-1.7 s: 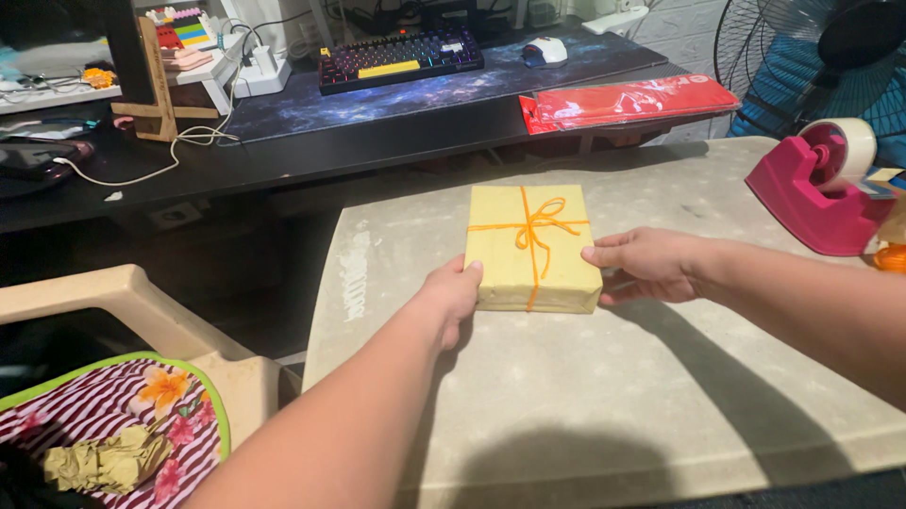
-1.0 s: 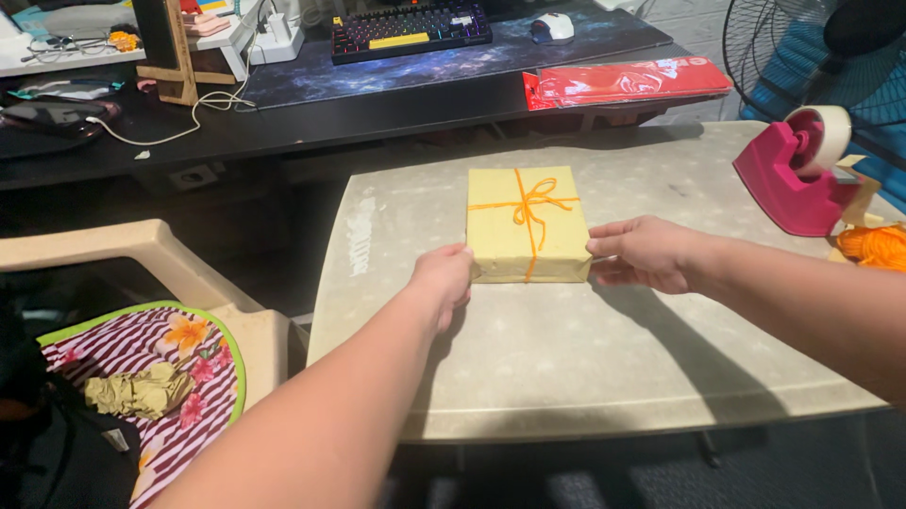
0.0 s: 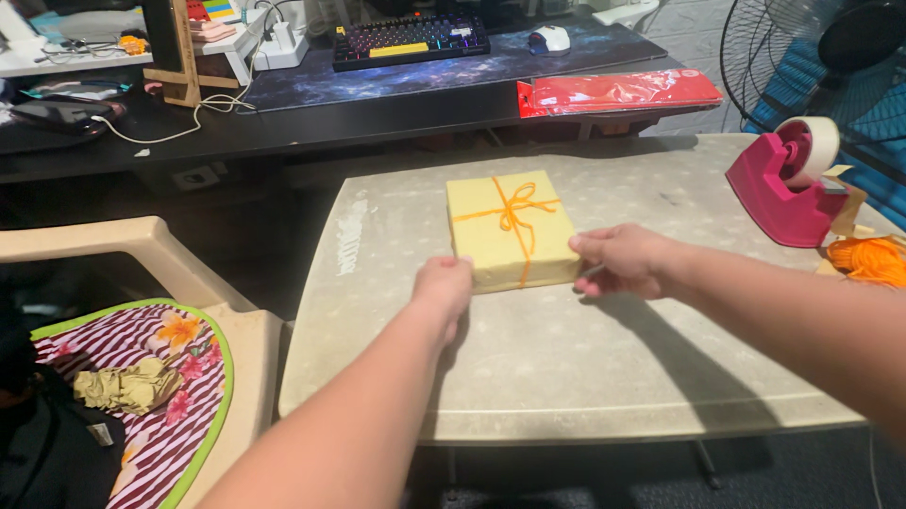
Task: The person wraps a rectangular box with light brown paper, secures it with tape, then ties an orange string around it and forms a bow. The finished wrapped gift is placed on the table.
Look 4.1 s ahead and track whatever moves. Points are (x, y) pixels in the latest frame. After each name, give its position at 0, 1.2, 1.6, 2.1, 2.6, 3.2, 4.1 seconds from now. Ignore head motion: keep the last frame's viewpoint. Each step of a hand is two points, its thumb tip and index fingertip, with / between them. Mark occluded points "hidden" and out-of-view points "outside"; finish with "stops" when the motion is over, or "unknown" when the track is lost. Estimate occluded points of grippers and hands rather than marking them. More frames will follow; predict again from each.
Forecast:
yellowish wrapped gift box with orange string bow: (512, 230) (512, 230) (516, 234) (524, 237) (523, 237) (517, 237) (533, 220)
left hand: (467, 257)/(464, 262) (417, 191)/(442, 218) (415, 228)/(435, 242) (426, 240)/(452, 253) (443, 256)/(465, 266) (528, 233)/(458, 242) (483, 250)/(467, 216)
right hand: (574, 243)/(566, 253) (599, 201)/(577, 227) (603, 194)/(578, 221) (593, 259)/(581, 254) (596, 255)/(580, 252) (599, 206)/(609, 200) (599, 245)/(580, 238)

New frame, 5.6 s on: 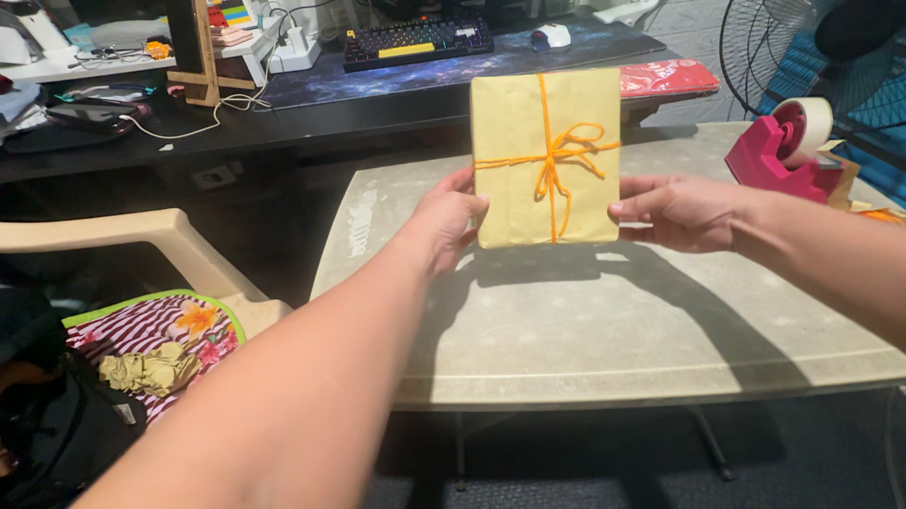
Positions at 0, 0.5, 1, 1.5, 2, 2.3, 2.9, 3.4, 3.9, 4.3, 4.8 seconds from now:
yellowish wrapped gift box with orange string bow: (546, 158) (541, 172) (541, 201) (563, 196) (554, 180) (540, 184) (527, 204) (548, 197) (551, 190) (551, 199) (561, 217)
left hand: (489, 202)/(485, 166) (484, 220)/(485, 183) (487, 249)/(494, 214) (510, 218)/(490, 188) (597, 122)/(548, 154) (596, 129)/(524, 169) (500, 196)/(509, 201) (496, 203)/(508, 200) (490, 203)/(494, 205) (485, 187)/(496, 201) (488, 184)/(501, 222)
right hand: (611, 207)/(591, 192) (610, 217)/(589, 198) (611, 241)/(595, 229) (628, 230)/(628, 227) (565, 207)/(591, 202) (525, 225)/(580, 170) (580, 206)/(564, 217) (607, 208)/(611, 220) (613, 201)/(606, 211) (619, 180)/(609, 206) (622, 165)/(617, 219)

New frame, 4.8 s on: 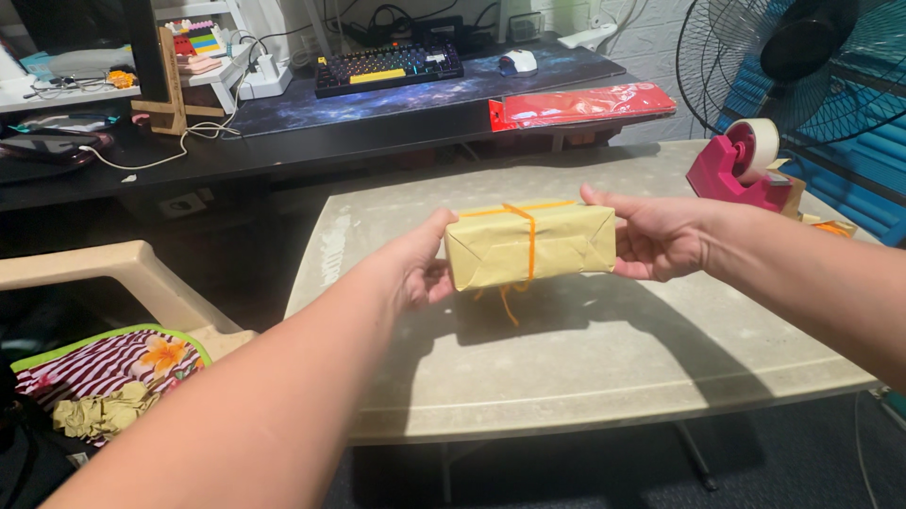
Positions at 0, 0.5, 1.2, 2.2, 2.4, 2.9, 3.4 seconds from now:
yellowish wrapped gift box with orange string bow: (531, 243) (537, 227) (566, 221) (517, 266) (516, 275) (515, 272) (513, 280)
left hand: (458, 213)/(474, 249) (468, 210)/(492, 231) (576, 121)/(557, 157) (465, 247)/(470, 258) (463, 272)/(483, 275) (467, 298)/(467, 279) (453, 329)/(451, 313)
right hand: (585, 192)/(585, 243) (586, 184)/(591, 221) (554, 213)/(602, 191) (578, 273)/(565, 282) (574, 276)/(561, 273) (584, 276)/(569, 288) (606, 313)/(589, 319)

